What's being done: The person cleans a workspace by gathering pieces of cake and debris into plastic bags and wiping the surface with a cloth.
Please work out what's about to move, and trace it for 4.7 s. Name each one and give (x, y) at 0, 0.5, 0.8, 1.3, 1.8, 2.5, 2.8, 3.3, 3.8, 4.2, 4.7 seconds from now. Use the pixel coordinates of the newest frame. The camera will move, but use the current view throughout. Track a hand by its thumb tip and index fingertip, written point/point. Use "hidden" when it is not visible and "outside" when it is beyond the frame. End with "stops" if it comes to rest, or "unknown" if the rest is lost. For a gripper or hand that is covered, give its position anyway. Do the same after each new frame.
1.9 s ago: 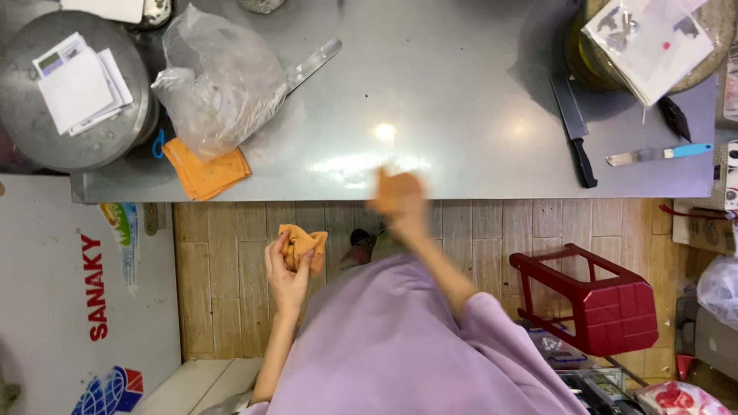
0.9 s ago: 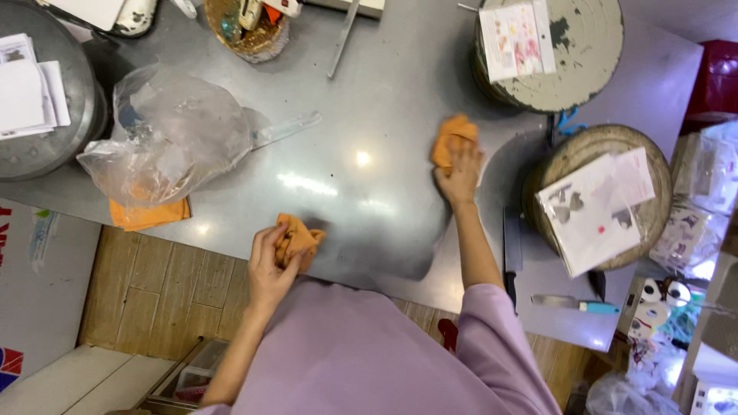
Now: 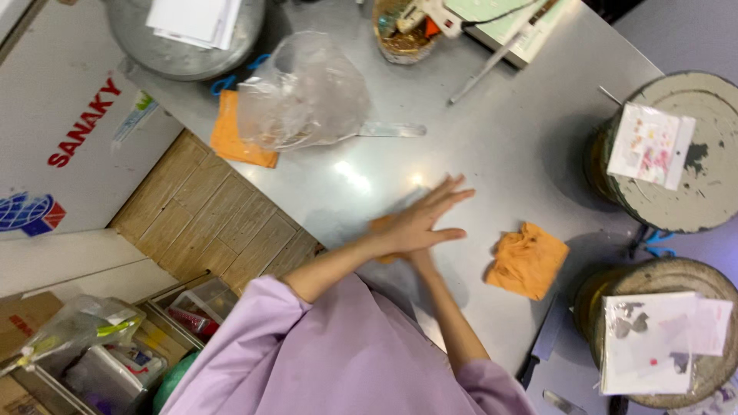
crumpled orange cloth: (385, 239) (476, 243) stops
clear plastic bag with scraps: (304, 95) (312, 88) (305, 108) (320, 110) (296, 122) (324, 85) (336, 79) (335, 72) (337, 87) (341, 140) (320, 224)
green cake scraps: hidden hidden outside outside outside outside outside outside (312, 22) hidden hidden
left hand: (461, 236)/(470, 193) (269, 113)/(252, 69) (320, 102)/(324, 92) (329, 121)/(340, 100) (240, 43)/(236, 23) outside outside outside (320, 48)/(330, 25) (292, 75)/(299, 34) (283, 203)/(322, 203)
right hand: (399, 233)/(397, 218) (340, 159)/(363, 125) (287, 88)/(297, 76) (293, 105)/(302, 100) (285, 82)/(297, 74) (314, 97)/(315, 94) (346, 88)/(354, 97) (346, 65)/(352, 68) (340, 107)/(345, 108) (320, 154)/(330, 154) (306, 211)/(322, 189)

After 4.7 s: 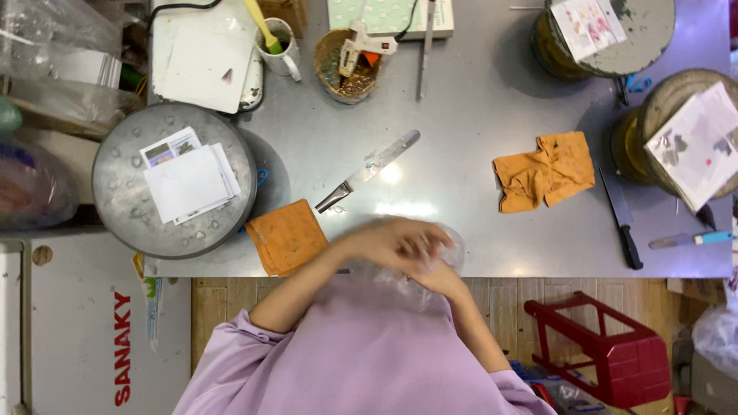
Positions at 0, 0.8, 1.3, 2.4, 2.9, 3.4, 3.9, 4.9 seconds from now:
clear plastic bag with scraps: (409, 263) (451, 246) (480, 237) (424, 227) (433, 199) (417, 200) stops
green cake scraps: hidden (460, 207) (489, 199) (420, 194) (429, 165) stops
long knife with wooden handle: (426, 48) (428, 20) (442, 148) (361, 152) (351, 150) stops
small packet of pink decorations: (588, 25) (588, 25) (588, 25) (588, 25) (588, 25) (590, 23) (541, 47) (530, 107)
large white packet of silver decorations: (694, 150) (694, 150) (694, 150) (694, 150) (694, 150) (687, 158) (693, 149) (592, 164)
white and pink receipt pad: (710, 113) (710, 113) (710, 113) (710, 113) (710, 113) (710, 113) (710, 113) (567, 109)
left hand: (414, 266)/(440, 243) (431, 74)/(409, 60) (433, 115)/(435, 115) (391, 211)/(384, 180) (522, 210)/(510, 188) (598, 58)/(550, 53) (497, 85)/(481, 91) (574, 119)/(566, 108)
right hand: (402, 262)/(401, 236) (504, 212)/(493, 195) (530, 209)/(518, 196) (466, 232)/(463, 214) (650, 218)/(634, 212) (718, 188)/(714, 188) (704, 158)/outside (615, 130)/(608, 105)

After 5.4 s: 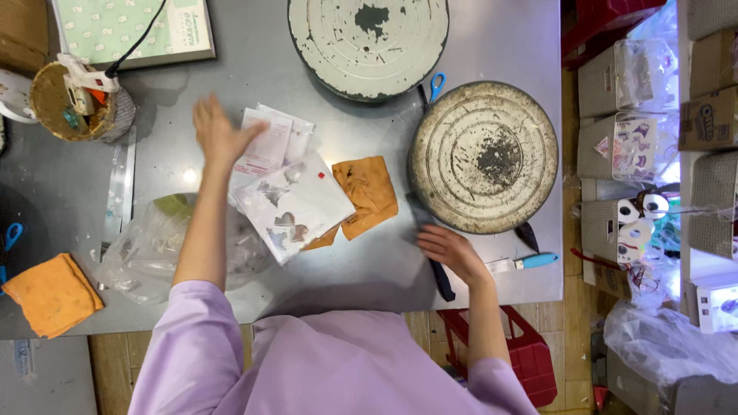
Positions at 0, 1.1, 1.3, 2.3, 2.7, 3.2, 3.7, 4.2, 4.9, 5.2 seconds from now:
worn gold cake turntable: (484, 157) outside outside stops
blue-handled scissors: (435, 89) (435, 89) (435, 89) (435, 89) (441, 103) (389, 233) (353, 243) (186, 352) outside outside
black pen: (422, 98) (422, 98) (422, 98) (451, 70) (434, 77) (400, 223) (448, 261) (307, 289) (39, 258) (33, 262)
left hand: (262, 126)/(209, 96) (250, 77)/(272, 81) (262, 72)/(292, 76) (324, 209)/(343, 206) (343, 213)/(359, 217) (393, 250)/(389, 220) (362, 245)/(354, 254) (217, 331)/(217, 342) outside outside
right hand: (449, 232)/(430, 227) (390, 52)/(375, 28) (365, 61)/(348, 35) (441, 94)/(451, 93) (432, 110)/(443, 101) (393, 240)/(402, 211) (444, 269)/(450, 266) (299, 301)/(304, 283) (54, 268)/(72, 257) (18, 238)/outside

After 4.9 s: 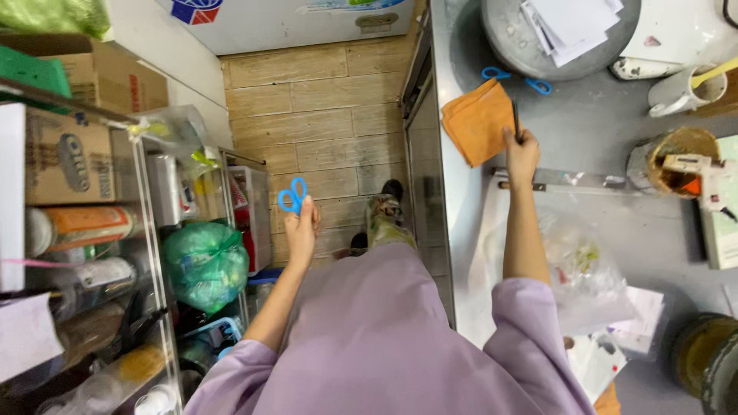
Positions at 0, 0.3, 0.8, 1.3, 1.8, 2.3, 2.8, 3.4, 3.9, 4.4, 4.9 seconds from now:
blue-handled scissors: (294, 198) (352, 125) (455, 38) (361, 46) (151, 269) (36, 380) (26, 376) hidden hidden hidden hidden
blue-handled scissors: (517, 78) (517, 78) (519, 117) (432, 100) (232, 209) (141, 290) (99, 317) hidden hidden hidden hidden
black pen: (517, 120) (523, 124) (535, 132) (482, 73) (216, 182) (59, 302) outside outside (250, 153) (495, 125) (475, 204)
left hand: (307, 199)/(311, 217) (354, 147)/(365, 152) (441, 97)/(450, 99) (407, 93)/(420, 102) (243, 226)/(258, 239) (162, 322)/(167, 315) (107, 334)/(88, 331) (53, 280)/(31, 294) (225, 195)/(208, 182) (417, 57)/(423, 48) (489, 133)/(496, 136)
right hand: (506, 131)/(513, 144) (526, 93)/(548, 80) (528, 146)/(529, 144) (456, 82)/(464, 81) (224, 207)/(229, 197) (84, 304)/(64, 309) outside outside (252, 167)/(248, 155) (494, 133)/(499, 125) (466, 197)/(467, 198)

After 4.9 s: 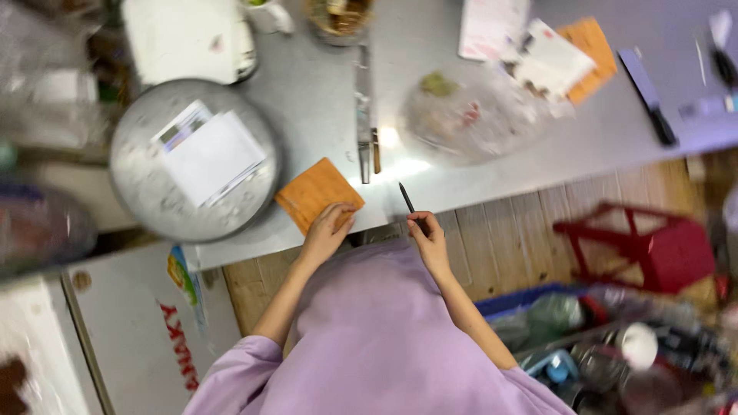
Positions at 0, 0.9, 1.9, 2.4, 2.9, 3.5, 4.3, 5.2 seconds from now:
large white packet of silver decorations: (551, 62) (551, 62) (551, 62) (551, 62) (546, 62) (559, 42) outside outside
white and pink receipt pad: (489, 28) (489, 28) (489, 28) (491, 16) (453, 41) (481, 50) (498, 2) (454, 15)
black pen: (409, 203) (607, 90) stops
wicker basket with glue gun: (339, 16) (329, 0) outside stops
left hand: (352, 219)/(352, 209) (327, 29)/(319, 33) (456, 111)/(446, 104) (494, 42)/(465, 7) (447, 40)/(437, 42) (467, 43)/(466, 40) outside/(481, 0) (435, 17)/(440, 17)
right hand: (410, 222)/(410, 219) (568, 143)/(579, 129) (519, 7)/outside (577, 148)/(591, 144) (561, 87)/(561, 95) (580, 28)/(590, 16) outside outside

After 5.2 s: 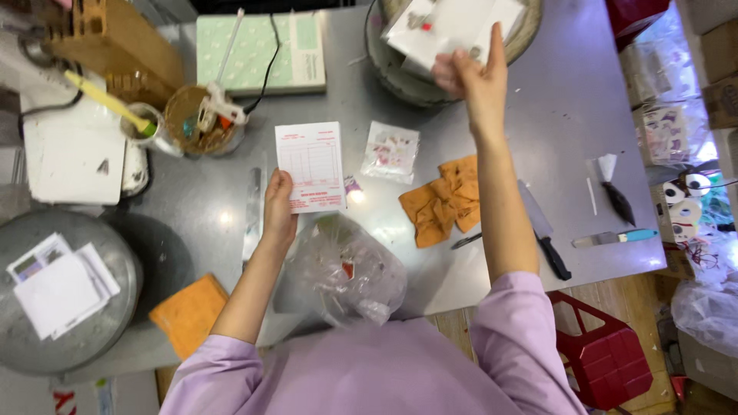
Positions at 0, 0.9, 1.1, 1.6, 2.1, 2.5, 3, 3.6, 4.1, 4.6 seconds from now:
small packet of pink decorations: (390, 152) (390, 152) (390, 152) (392, 155) (391, 279) outside outside outside outside outside
white and pink receipt pad: (310, 167) (470, 32) (453, 25) (453, 25) (453, 25) hidden hidden hidden hidden hidden
left hand: (285, 172)/(299, 167) (333, 204)/(337, 197) (323, 207)/(324, 200) (353, 197)/(353, 165) (286, 284)/(286, 241) outside outside outside outside outside
right hand: (461, 54)/(502, 27) (474, 67)/(484, 45) (387, 142)/(385, 129) (402, 156)/(413, 138) (384, 273)/(384, 267) outside/(139, 375) outside outside outside outside

